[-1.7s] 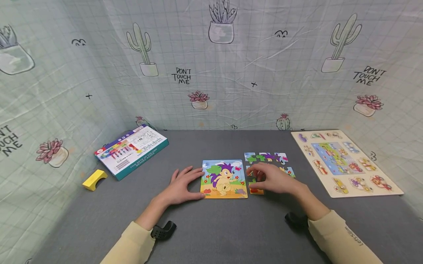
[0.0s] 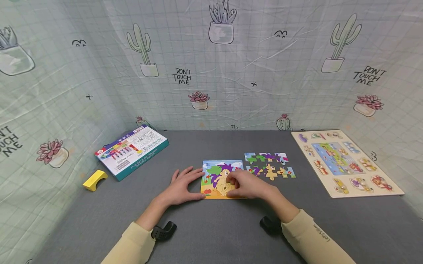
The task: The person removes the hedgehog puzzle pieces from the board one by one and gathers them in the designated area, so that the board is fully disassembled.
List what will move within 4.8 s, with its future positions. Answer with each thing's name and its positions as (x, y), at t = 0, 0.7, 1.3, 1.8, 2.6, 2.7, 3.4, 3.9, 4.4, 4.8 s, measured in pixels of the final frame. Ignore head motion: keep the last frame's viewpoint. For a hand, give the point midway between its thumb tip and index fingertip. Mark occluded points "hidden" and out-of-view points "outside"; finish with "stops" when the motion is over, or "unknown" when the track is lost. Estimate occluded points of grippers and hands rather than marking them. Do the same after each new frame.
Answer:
yellow jigsaw piece with hedgehog belly and feet: (223, 191) (223, 189) (223, 188) (225, 184) (255, 179) (258, 181) (275, 187) stops
right hand: (225, 191) (226, 188) (227, 186) (230, 181) (259, 177) (262, 178) (277, 183) (277, 185) (276, 189) (277, 189)

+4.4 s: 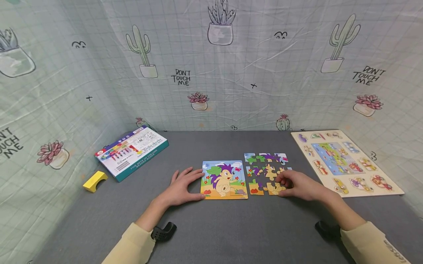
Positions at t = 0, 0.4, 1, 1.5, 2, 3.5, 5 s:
orange and green corner jigsaw piece with gray rock: (239, 192) (239, 192) (239, 192) (239, 192) (240, 192) (243, 186) (294, 187)
right hand: (276, 189) (277, 190) (269, 180) (245, 179) (234, 186) (244, 178) (291, 181)

